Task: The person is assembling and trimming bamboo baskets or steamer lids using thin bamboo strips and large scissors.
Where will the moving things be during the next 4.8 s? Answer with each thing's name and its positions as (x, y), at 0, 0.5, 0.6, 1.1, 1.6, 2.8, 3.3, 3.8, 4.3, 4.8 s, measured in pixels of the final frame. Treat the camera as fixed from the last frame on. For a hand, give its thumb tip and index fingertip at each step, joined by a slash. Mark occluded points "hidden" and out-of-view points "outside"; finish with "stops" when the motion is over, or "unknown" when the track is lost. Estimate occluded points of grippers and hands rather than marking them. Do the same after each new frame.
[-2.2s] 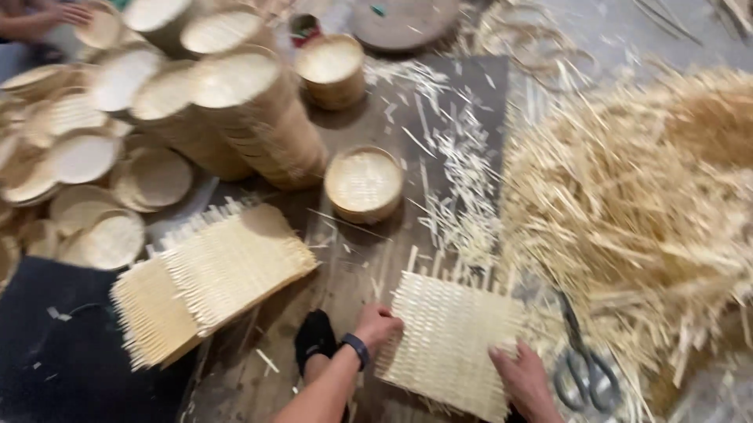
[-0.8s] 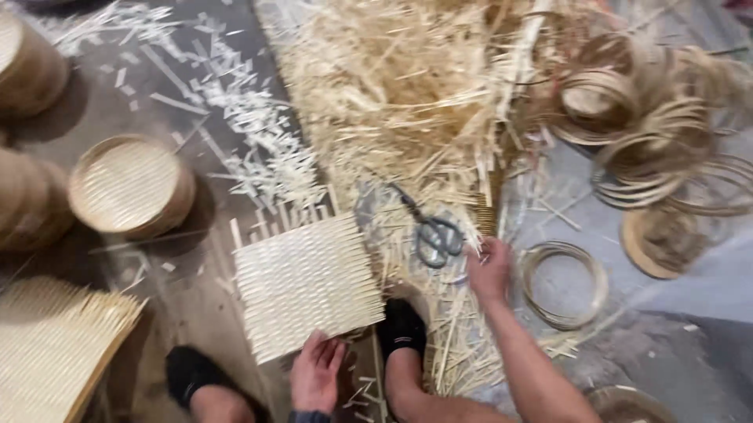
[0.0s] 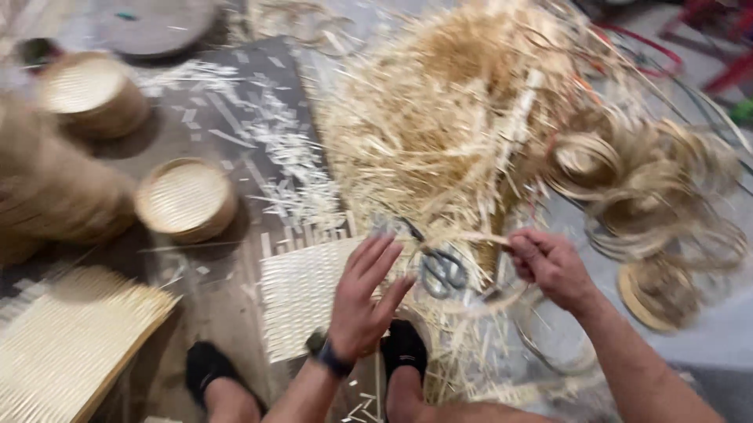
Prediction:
thin bamboo ring: (471, 270) hidden hidden hidden (294, 259) (316, 296) (321, 313) (322, 308) (323, 306) (321, 315)
left hand: (408, 280)/(397, 249) (289, 267)/(312, 316) (283, 269)/(305, 327) (273, 279)/(300, 334) (213, 280)/(232, 286) (261, 298)/(264, 297) (275, 315)/(271, 313) stops
right hand: (519, 245)/(509, 249) (321, 321)/(306, 309) (316, 334)/(297, 325) (325, 325)/(306, 317) (361, 235)/(342, 260) (358, 276)/(359, 270) (357, 292)/(361, 285) (357, 291)/(361, 285) (358, 291)/(364, 285) (352, 290)/(358, 288)

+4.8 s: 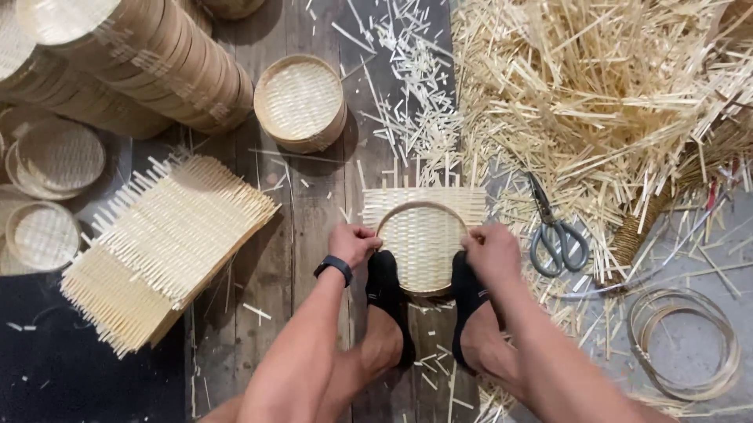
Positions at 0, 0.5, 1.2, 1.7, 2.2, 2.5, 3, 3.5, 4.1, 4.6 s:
thin bamboo ring: (422, 249) (430, 246) (425, 231) hidden hidden hidden hidden hidden hidden hidden
large scissors: (551, 229) (551, 229) (551, 229) (551, 229) (533, 236) (539, 269) (505, 239) (511, 240) (498, 235) (500, 235)
round wooden mold with knob: hidden hidden hidden (429, 235) (410, 234) (428, 236) (426, 240) (432, 245) stops
left hand: (378, 238)/(374, 231) (416, 199)/(418, 198) (414, 190)/(410, 197) (423, 262)/(428, 247) (434, 238)/(391, 202) (440, 261)/(436, 207) (449, 257)/(425, 209) (438, 273)/(445, 217) (456, 263)/(423, 209) (457, 265)/(434, 211)
right hand: (464, 236)/(470, 234) (421, 289)/(426, 302) (442, 185)/(438, 187) (612, 272)/(615, 268) (534, 271)/(548, 254) (522, 281)/(541, 280) (508, 250)/(529, 241) (508, 251)/(528, 238) (501, 249)/(523, 232) (503, 247)/(525, 234)

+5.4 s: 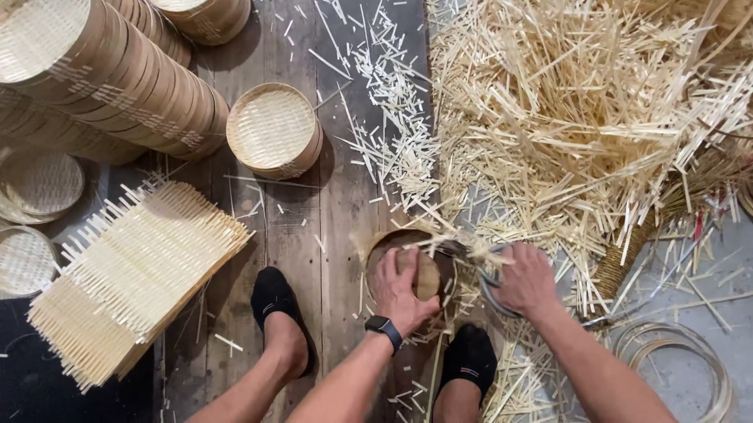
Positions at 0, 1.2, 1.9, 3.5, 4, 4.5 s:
large scissors: (486, 263) (487, 269) (479, 263) (547, 247) stops
round wooden mold with knob: (411, 274) (403, 274) (411, 276) (427, 273) (435, 267) (442, 261)
left hand: (435, 299)/(411, 244) (429, 300)/(411, 241) (424, 308)/(429, 254) (392, 267)/(386, 266) unknown
right hand: (484, 276)/(511, 261) (490, 278)/(508, 263) (486, 270)/(505, 261) (468, 283)/(465, 286) unknown

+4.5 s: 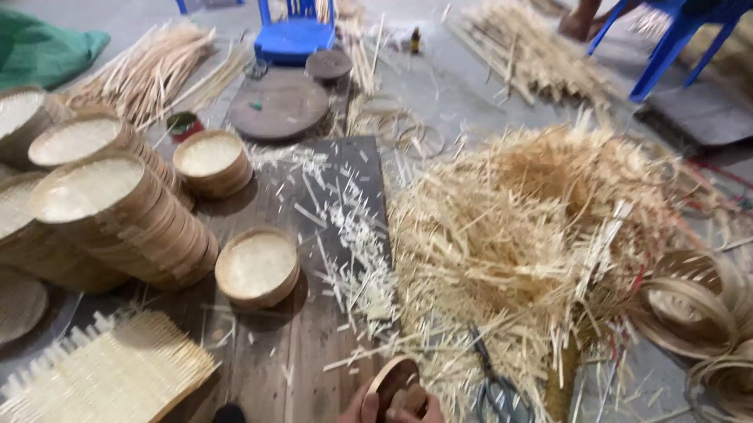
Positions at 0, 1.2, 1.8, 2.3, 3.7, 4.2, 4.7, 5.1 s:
woven bamboo mat: hidden (267, 270) (253, 259) stops
thin bamboo ring: (391, 385) (267, 270) (253, 259) stops
round wooden mold with knob: (400, 394) (501, 416) (495, 418) (379, 408) hidden hidden hidden hidden
woven bamboo mat: (112, 378) (112, 378) (112, 378) (112, 378) (360, 403) (370, 399) (367, 386) (367, 386)
thin bamboo ring: hidden hidden hidden hidden hidden outside (534, 415) outside
left hand: (371, 389)/(373, 378) (262, 318)/(274, 307) (282, 321)/(286, 306) (283, 395)/(282, 386) (320, 405)/(312, 407) (327, 399)/(322, 397) (420, 387)/(414, 360) (358, 349)/(378, 388)
right hand: outside/(406, 407) outside/(524, 407) outside/(497, 398) (415, 413)/(412, 416) (401, 407)/(409, 407) outside (552, 420)/(550, 396) (375, 405)/(381, 389)

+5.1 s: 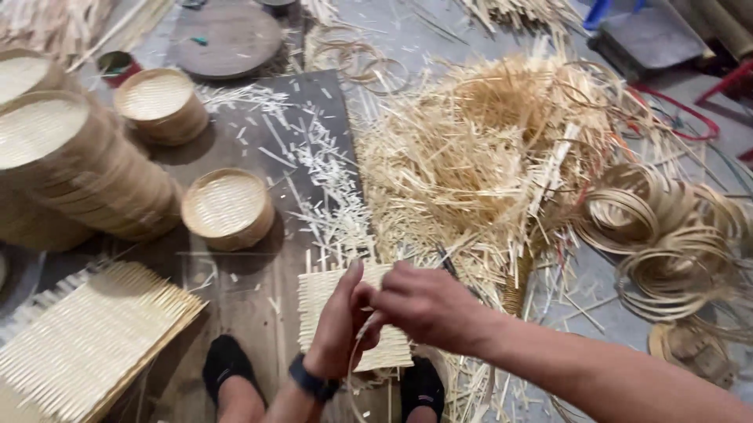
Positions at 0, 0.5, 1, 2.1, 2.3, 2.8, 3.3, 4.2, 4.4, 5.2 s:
thin bamboo ring: (382, 370) (391, 402) (359, 330) (347, 317) (349, 320) (350, 321) (348, 320) (357, 322) (352, 320) hidden
left hand: (352, 270)/(374, 301) (315, 282)/(336, 327) (302, 288)/(313, 303) (303, 317)/(301, 313) (305, 320)/(301, 315) (308, 320)/(305, 316) (308, 321)/(303, 317) (339, 280)/(343, 277) (338, 278)/(341, 276) (340, 289)/(334, 268)
right hand: (374, 312)/(378, 298) (352, 336)/(347, 324) (398, 270)/(378, 289) (385, 307)/(389, 298) (384, 307)/(389, 300) (388, 309)/(394, 303) (386, 311)/(390, 305) (353, 362)/(360, 369) (359, 326)/(365, 331) (444, 250)/(445, 249)

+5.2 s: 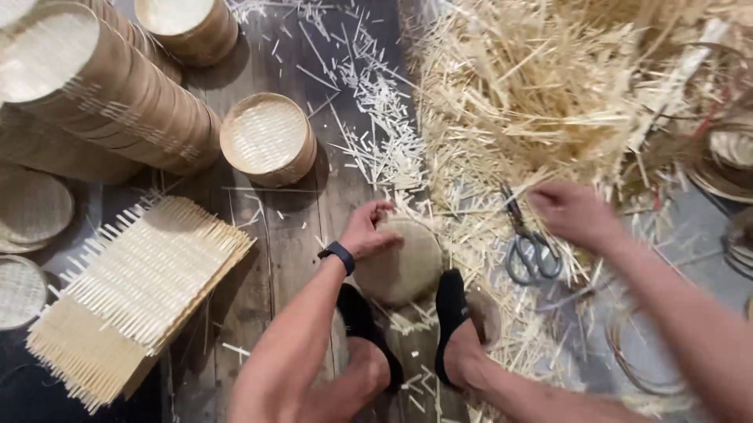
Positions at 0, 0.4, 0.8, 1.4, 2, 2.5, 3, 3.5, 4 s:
large scissors: (526, 241) (535, 237) (519, 251) (476, 268) (481, 261) (480, 261) (483, 258) (480, 259) (475, 252)
round wooden mold with knob: (398, 261) (402, 267) (384, 268) (408, 271) (416, 271) (414, 274) (414, 267) stops
woven bamboo mat: (398, 253) (406, 275) (388, 275) (411, 276) (417, 276) (414, 276) hidden hidden hidden
left hand: (400, 234)/(394, 210) (389, 309)/(402, 294) (417, 272)/(369, 242) (437, 289)/(407, 242) (428, 301)/(425, 245) (425, 302)/(429, 246) (437, 285)/(400, 237) (426, 299)/(424, 242) (439, 289)/(423, 238)
right hand: (532, 199)/(532, 197) (542, 277)/(543, 272) (518, 277)/(527, 267) (480, 280)/(501, 263) (483, 267)/(500, 254) (488, 264)/(498, 256) (493, 264)/(506, 259) (482, 268)/(500, 251) (491, 261)/(498, 243)

